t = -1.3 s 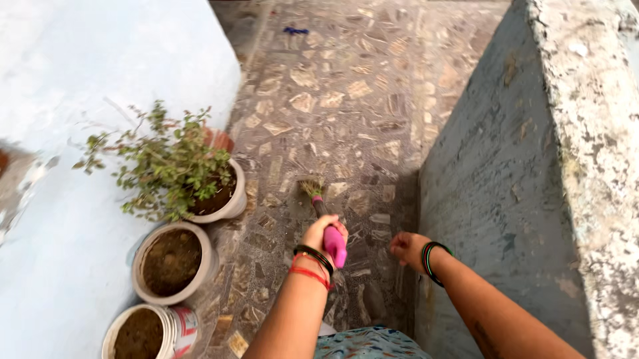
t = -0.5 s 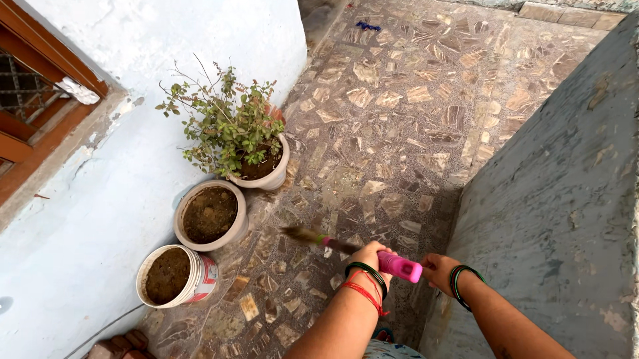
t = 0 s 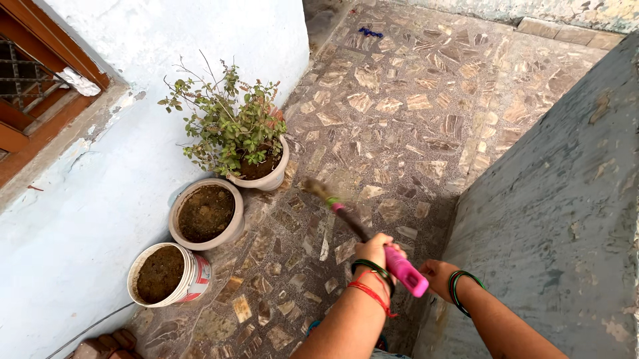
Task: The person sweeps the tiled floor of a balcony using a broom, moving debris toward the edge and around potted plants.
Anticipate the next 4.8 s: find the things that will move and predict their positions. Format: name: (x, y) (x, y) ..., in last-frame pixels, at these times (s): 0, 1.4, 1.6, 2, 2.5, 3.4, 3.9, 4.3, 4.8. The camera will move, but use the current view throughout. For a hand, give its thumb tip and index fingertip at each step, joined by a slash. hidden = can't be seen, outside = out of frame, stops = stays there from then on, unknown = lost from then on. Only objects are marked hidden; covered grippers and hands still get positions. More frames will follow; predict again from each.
grass broom with pink handle: (352, 222) (338, 230) (345, 222) (341, 244) (385, 224) (375, 217) (388, 253) (401, 211) (311, 207)
left hand: (388, 237)/(375, 239) (358, 246)/(355, 248) (362, 244)/(360, 247) (379, 252)/(373, 254) (410, 247)/(405, 249) (391, 238)/(389, 244) (419, 268)/(414, 269) (397, 246)/(393, 252) (276, 225)/(267, 217)
right hand: (419, 278)/(421, 277) (404, 273)/(408, 272) (403, 272)/(408, 271) (423, 279)/(427, 278) (430, 286)/(434, 284) (429, 284)/(432, 282) (438, 285)/(440, 283) (437, 286)/(441, 287) (420, 260)/(423, 264)

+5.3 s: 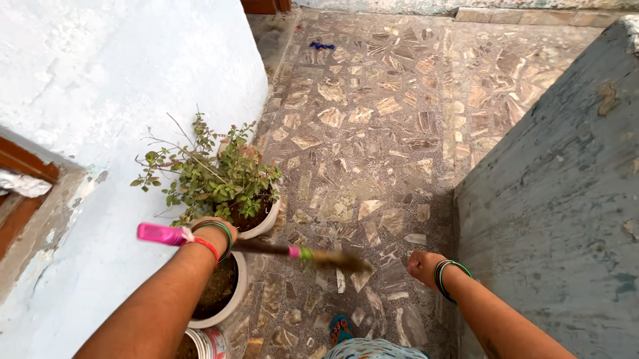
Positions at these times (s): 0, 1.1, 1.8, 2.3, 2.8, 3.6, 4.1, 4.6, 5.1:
grass broom with pink handle: (268, 248) (235, 224) (295, 252) (306, 233) (296, 212) (320, 199) (346, 209) (347, 181) (353, 203)
left hand: (222, 254)/(224, 240) (195, 239)/(200, 231) (255, 271)/(261, 254) (277, 255)/(272, 240) (267, 235)/(268, 225) (296, 223)/(292, 216) (311, 217)/(309, 207) (326, 206)/(317, 200) (337, 221)/(330, 215)
right hand: (409, 270)/(412, 266) (392, 254)/(395, 251) (400, 261)/(404, 259) (403, 263)/(406, 261) (411, 258)/(415, 256) (446, 227)/(449, 225) (448, 213)/(451, 211) (456, 207)/(458, 207) (465, 206)/(467, 205)

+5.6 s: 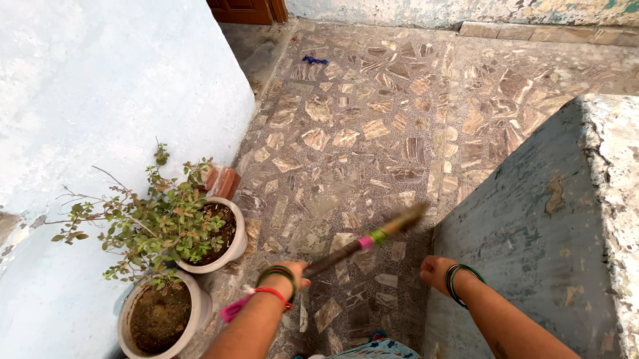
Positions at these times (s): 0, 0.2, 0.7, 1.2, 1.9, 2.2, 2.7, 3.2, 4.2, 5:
grass broom with pink handle: (334, 258) (341, 262) (320, 235) (346, 243) (370, 218) (332, 189) (368, 156) (345, 143) (321, 96) (321, 103)
left hand: (308, 285)/(304, 269) (315, 282)/(311, 270) (301, 265)/(296, 253) (326, 265)/(321, 255) (346, 234)/(338, 225) (314, 207)/(306, 202) (343, 168)/(339, 165) (329, 160)/(323, 154) (335, 112)/(341, 115) (335, 90)/(335, 94)
right hand: (423, 274)/(427, 270) (424, 273)/(428, 269) (427, 272)/(431, 268) (431, 270)/(435, 268) (440, 251)/(442, 253) (439, 227)/(441, 227) (432, 197)/(435, 196) (439, 154)/(440, 157) (373, 104)/(375, 109) (345, 99)/(346, 102)

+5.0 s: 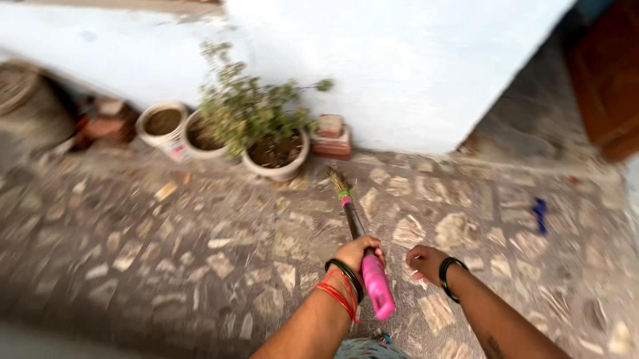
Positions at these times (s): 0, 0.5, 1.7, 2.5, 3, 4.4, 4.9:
grass broom with pink handle: (354, 223) (270, 277) (313, 323) (349, 343) outside outside (390, 334)
left hand: (377, 241)/(376, 242) (304, 281)/(301, 283) (343, 350)/(325, 338) outside outside outside (395, 358)/outside
right hand: (409, 262)/(407, 263) (380, 291)/(380, 291) (437, 347)/(433, 343) outside outside outside outside

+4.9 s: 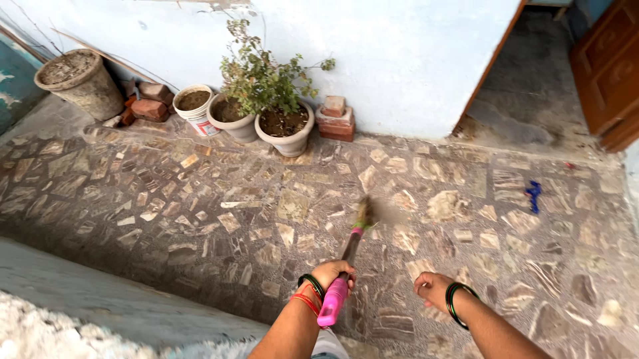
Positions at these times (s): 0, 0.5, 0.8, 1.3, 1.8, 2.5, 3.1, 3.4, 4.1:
grass broom with pink handle: (350, 249) (288, 211) (317, 217) (299, 195) (318, 194) (301, 168) (302, 153) (323, 144) (355, 136)
left hand: (352, 267)/(351, 270) (312, 225)/(299, 228) (322, 237)/(322, 235) (304, 223)/(297, 210) (318, 217)/(316, 211) (304, 188)/(306, 187) (308, 167)/(304, 166) (313, 163)/(319, 156) (351, 152)/(349, 150)
right hand: (416, 290)/(416, 291) (368, 240)/(371, 241) (365, 237)/(369, 238) (368, 226)/(370, 228) (384, 212)/(388, 213) (372, 195)/(375, 198) (353, 177)/(358, 182) (362, 184)/(367, 188) (379, 181)/(382, 187)

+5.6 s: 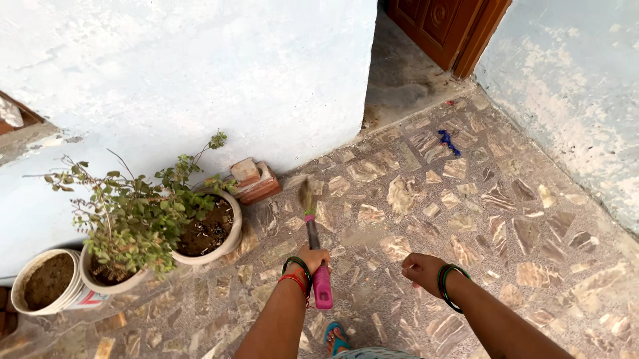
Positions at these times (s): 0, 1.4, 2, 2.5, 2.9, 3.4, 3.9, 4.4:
grass broom with pink handle: (313, 236) (406, 272) (367, 275) (383, 272) (394, 296) (421, 328) (440, 339) outside
left hand: (328, 257)/(325, 254) (421, 292)/(420, 295) (386, 291)/(383, 291) (397, 295)/(392, 291) (414, 310)/(409, 308) (450, 351)/(436, 343) outside outside
right hand: (404, 272)/(406, 273) (504, 321)/(502, 319) (463, 299)/(463, 295) (466, 316)/(464, 311) (509, 333)/(507, 329) outside outside outside

